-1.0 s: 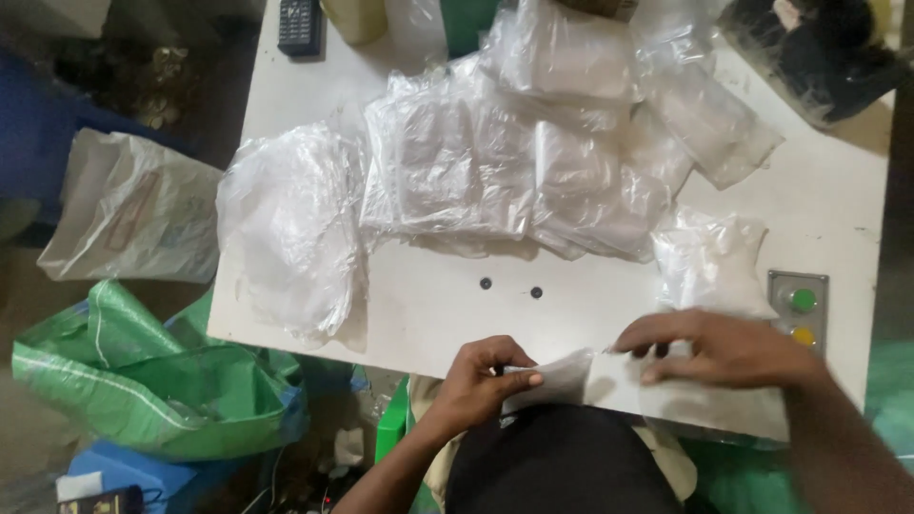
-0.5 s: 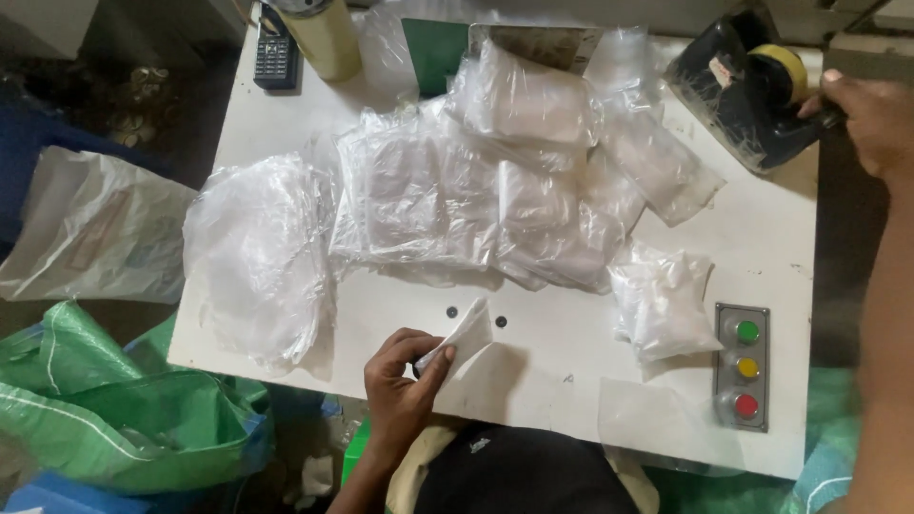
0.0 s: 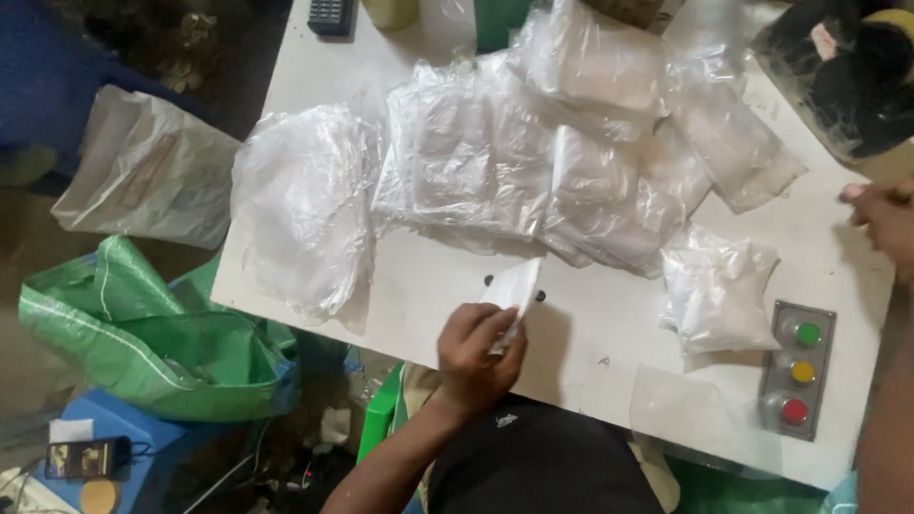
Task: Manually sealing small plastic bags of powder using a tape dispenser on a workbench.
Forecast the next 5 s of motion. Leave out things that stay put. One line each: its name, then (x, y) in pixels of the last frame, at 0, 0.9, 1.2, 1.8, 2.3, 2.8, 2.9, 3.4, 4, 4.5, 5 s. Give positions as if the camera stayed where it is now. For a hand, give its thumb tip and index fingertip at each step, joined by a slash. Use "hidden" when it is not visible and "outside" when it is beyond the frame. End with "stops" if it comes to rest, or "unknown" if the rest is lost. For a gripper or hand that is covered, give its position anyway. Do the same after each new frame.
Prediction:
small plastic bag of white powder: (513, 294) (654, 339) (730, 284) stops
small plastic bag of white powder: (593, 170) (593, 170) (598, 163) (552, 349) (558, 375) (551, 379) (555, 390) (512, 320) (503, 298) (523, 307) (663, 358)
left hand: (520, 315)/(518, 312) (569, 304)/(584, 287) (553, 173)/(569, 166) (525, 305)/(527, 286) (540, 330)/(538, 315) (531, 340)/(529, 321) (535, 353)/(534, 333) (496, 339)/(494, 330) (483, 309)/(476, 308) (556, 337)/(559, 337) (603, 319)/(619, 313)
right hand: (819, 206)/(815, 209) (670, 347)/(668, 328) (735, 321)/(780, 293) (578, 353)/(590, 314) (558, 330)/(557, 318) (559, 340)/(574, 352) (561, 356)/(578, 372) outside outside (580, 323)/(583, 332) (676, 350)/(685, 324)

